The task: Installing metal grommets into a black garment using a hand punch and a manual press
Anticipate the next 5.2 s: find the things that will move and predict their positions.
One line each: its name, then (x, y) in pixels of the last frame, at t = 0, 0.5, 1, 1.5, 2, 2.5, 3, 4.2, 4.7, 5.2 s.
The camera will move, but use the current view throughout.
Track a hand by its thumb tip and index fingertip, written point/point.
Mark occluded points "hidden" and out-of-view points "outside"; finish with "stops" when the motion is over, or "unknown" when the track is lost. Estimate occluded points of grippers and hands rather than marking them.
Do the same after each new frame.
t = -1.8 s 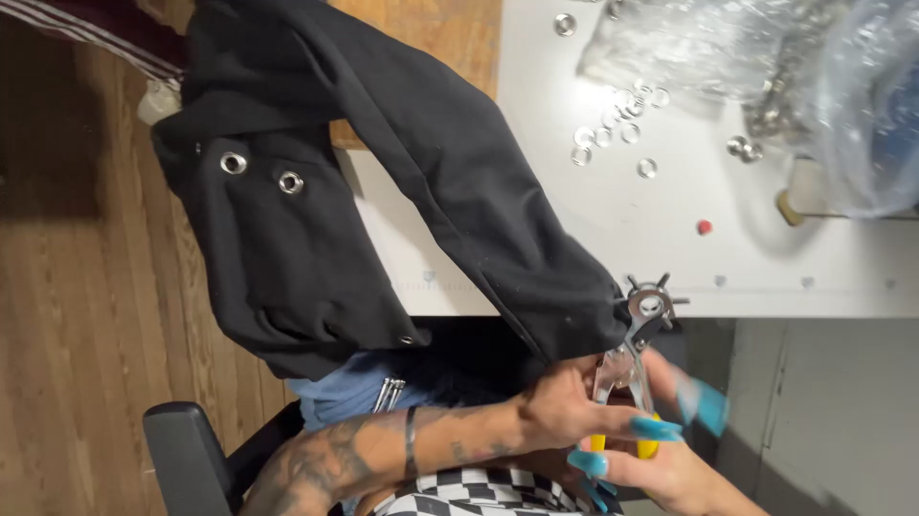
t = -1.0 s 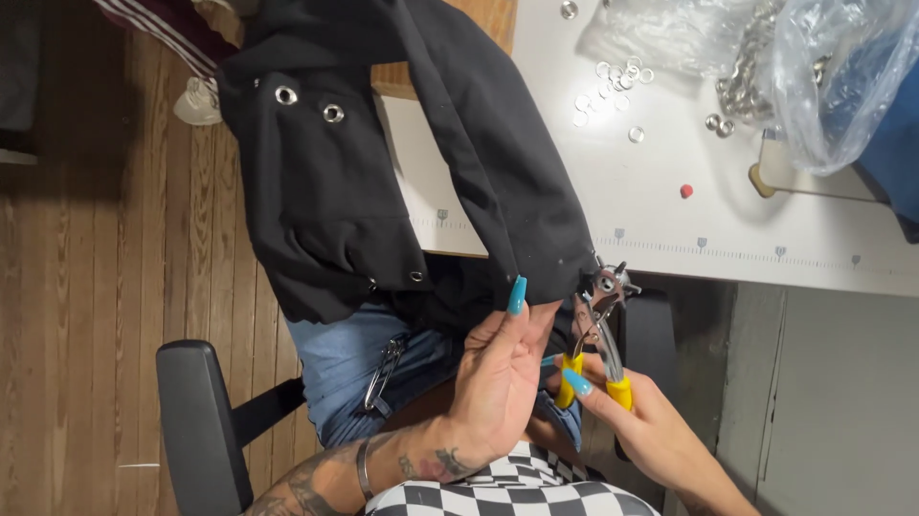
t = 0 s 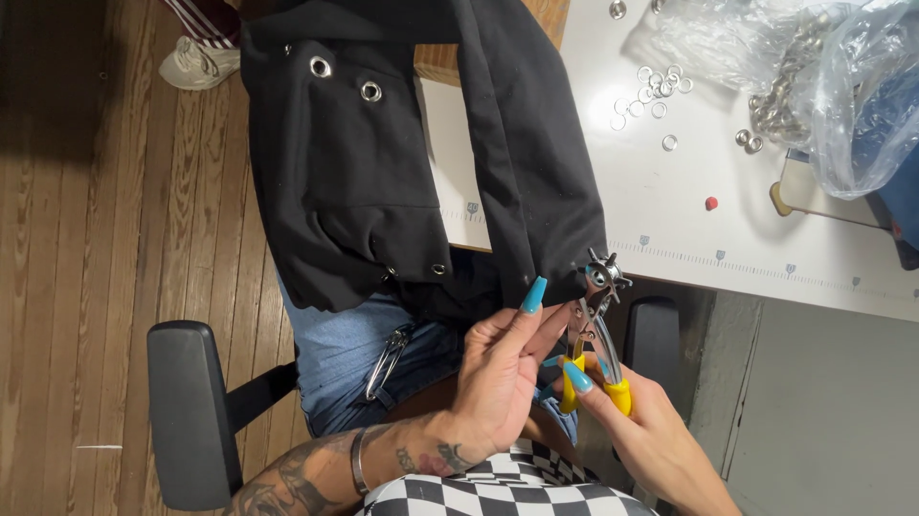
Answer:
black garment with grommets: (373, 136) (377, 137) (378, 151) stops
left hand: (534, 309)/(533, 321) (549, 307)/(555, 313) (537, 302)/(519, 308) (539, 304)/(530, 304) (539, 312)/(531, 318) (527, 320)/(522, 325) (532, 319)/(522, 327) (539, 324)/(534, 330) stops
right hand: (580, 381)/(571, 404) (576, 376)/(583, 411) (572, 385)/(566, 385) (571, 385)/(570, 390) (568, 375)/(558, 374) (568, 374)/(560, 372) (568, 372)/(571, 383) (558, 391)/(570, 384) (549, 390)/(568, 393) (557, 395)/(570, 392)

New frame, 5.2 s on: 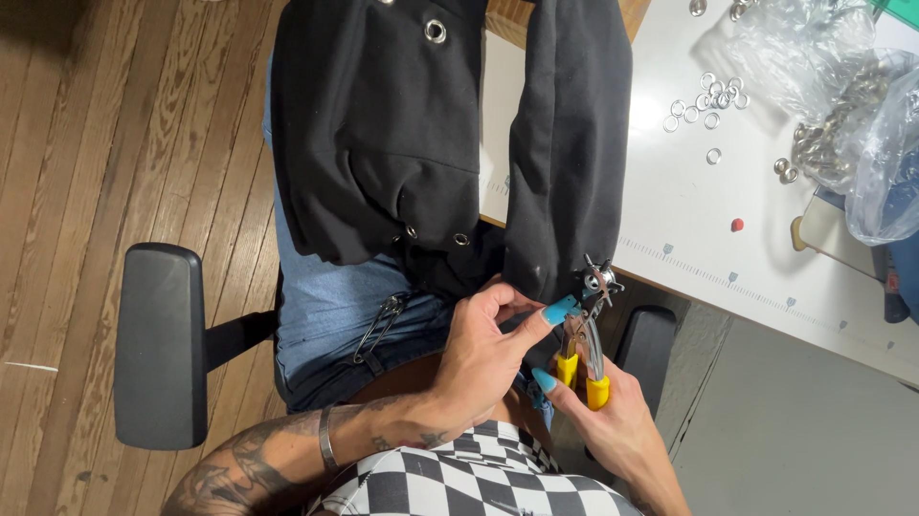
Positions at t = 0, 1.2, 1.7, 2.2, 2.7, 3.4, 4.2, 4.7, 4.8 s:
black garment with grommets: (424, 107) (428, 87) (428, 87) (428, 87) (428, 87) (577, 34) (461, 105) (463, 114) (466, 114)
yellow-handled rotary punch pliers: (587, 328) (619, 331) (652, 313) (633, 311) (653, 331) (729, 368) (677, 326) (641, 342) (644, 338)
left hand: (554, 311)/(548, 315) (674, 364)/(634, 385) (709, 341)/(651, 357) (694, 340)/(668, 350) (573, 286)/(582, 310) outside (639, 301)/(659, 261) (637, 293)/(660, 266) (649, 292)/(666, 269)
right hand: (553, 386)/(564, 385) (552, 463)/(550, 457) unknown

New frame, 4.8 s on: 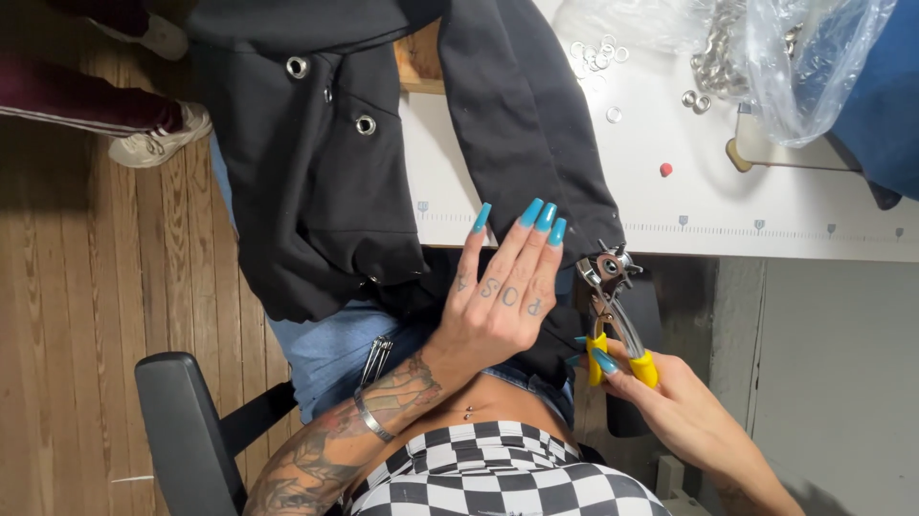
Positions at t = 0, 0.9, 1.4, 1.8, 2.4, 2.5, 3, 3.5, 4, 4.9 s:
yellow-handled rotary punch pliers: (609, 305) (623, 293) (611, 287) (606, 288) (607, 295) (601, 296) (598, 294) (596, 295) (593, 295) (595, 304)
left hand: (552, 269)/(561, 242) (542, 270)/(538, 268) (543, 272)/(535, 270) (528, 275)/(530, 270) (532, 265)/(534, 259) (528, 277)/(531, 264) (531, 275)/(529, 274) (532, 269)/(528, 267) (527, 270)/(527, 272) (625, 344)/(614, 353)
right hand: (613, 371)/(585, 354) (632, 364)/(644, 392) (621, 350)/(641, 373) (609, 345)/(619, 380) (599, 349)/(610, 373) (596, 353)/(604, 373) (596, 344)/(598, 370) (591, 341)/(584, 349) (571, 361)/(597, 384) (567, 387)/(598, 311)

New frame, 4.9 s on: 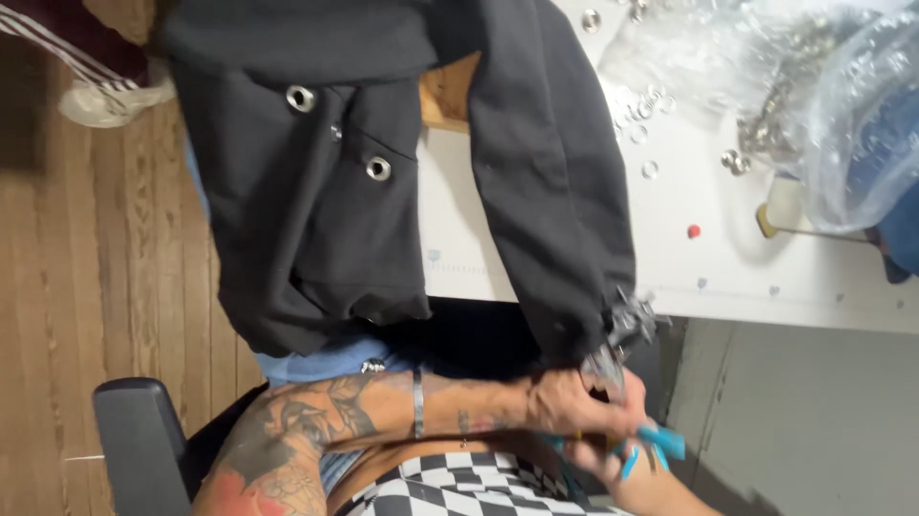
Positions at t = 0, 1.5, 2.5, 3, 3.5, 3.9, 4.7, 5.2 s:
yellow-handled rotary punch pliers: (606, 365) (621, 372) (618, 369) (605, 384) (628, 375) (706, 399) (638, 387) (617, 388)
left hand: (644, 428)/(629, 431) (568, 377)/(592, 367) (559, 360)/(586, 352) (661, 450)/(630, 465) (666, 430)/(654, 434) (647, 467)/(603, 423) (593, 421)/(585, 422) (578, 413)/(567, 414)
right hand: (567, 444)/(603, 364) (617, 432)/(629, 461) (592, 435)/(609, 440) (566, 468)/(571, 444) unknown

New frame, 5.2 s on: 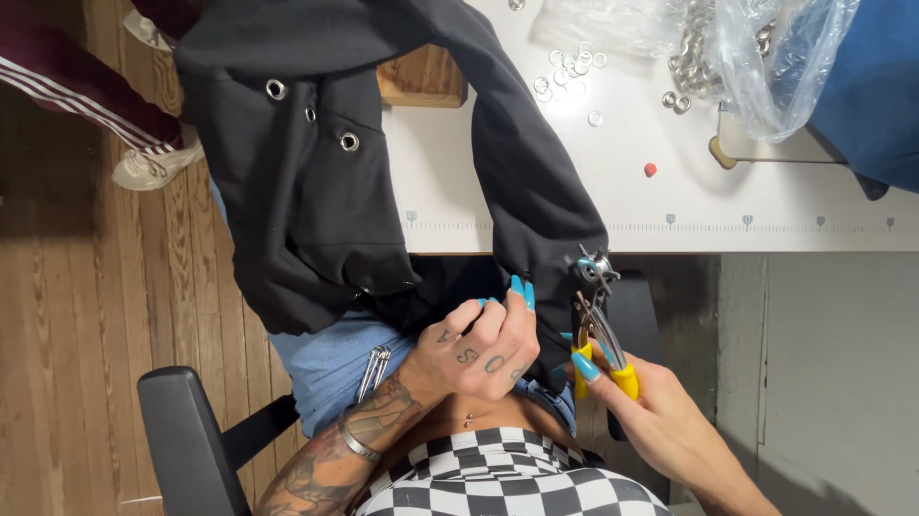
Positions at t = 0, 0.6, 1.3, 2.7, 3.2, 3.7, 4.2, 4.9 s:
yellow-handled rotary punch pliers: (596, 318) (590, 330) (587, 317) (590, 319) (581, 295) (591, 304) (592, 300) (720, 335)
left hand: (526, 306)/(522, 314) (524, 307)/(531, 302) (514, 313)/(525, 300) (560, 351)/(552, 325) (614, 312)/(610, 356) (643, 326)/(601, 362) (636, 330)/(603, 357) (576, 350)/(571, 331)
right hand: (588, 371)/(614, 403) (580, 377)/(592, 403) (575, 358)/(583, 381) (556, 378)/(566, 368) (546, 389)/(549, 353) (534, 385)/(531, 355) (540, 405)/(528, 395) (714, 381)/(717, 412)

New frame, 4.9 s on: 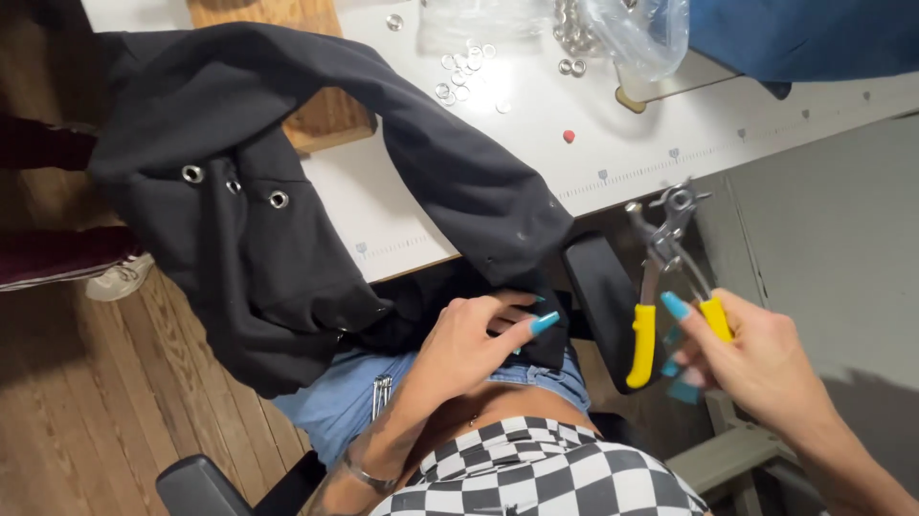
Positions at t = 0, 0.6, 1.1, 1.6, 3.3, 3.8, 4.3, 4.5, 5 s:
black garment with grommets: (287, 218) (287, 218) (287, 218) (287, 218) (371, 396) (435, 369) (438, 356) (429, 354) (417, 345)
yellow-handled rotary punch pliers: (669, 265) (758, 191) (792, 181) (798, 156) (735, 102) stops
blue grommet press on wooden base: (287, 22) (287, 22) (287, 22) (287, 22) (287, 22) (287, 22) outside outside (256, 64)
left hand: (542, 321)/(537, 304) (438, 347)/(440, 313) (444, 353)/(448, 319) (537, 308)/(528, 243) outside (357, 424)/(369, 404) (424, 445)/(413, 447) (342, 418)/(337, 428) (315, 376)/(310, 382)
right hand: (678, 308)/(690, 336) (756, 236)/(757, 276) (820, 221)/(810, 245) (790, 168)/(803, 198) outside/(343, 512) (464, 297)/(470, 271) outside outside (241, 116)/(306, 115)

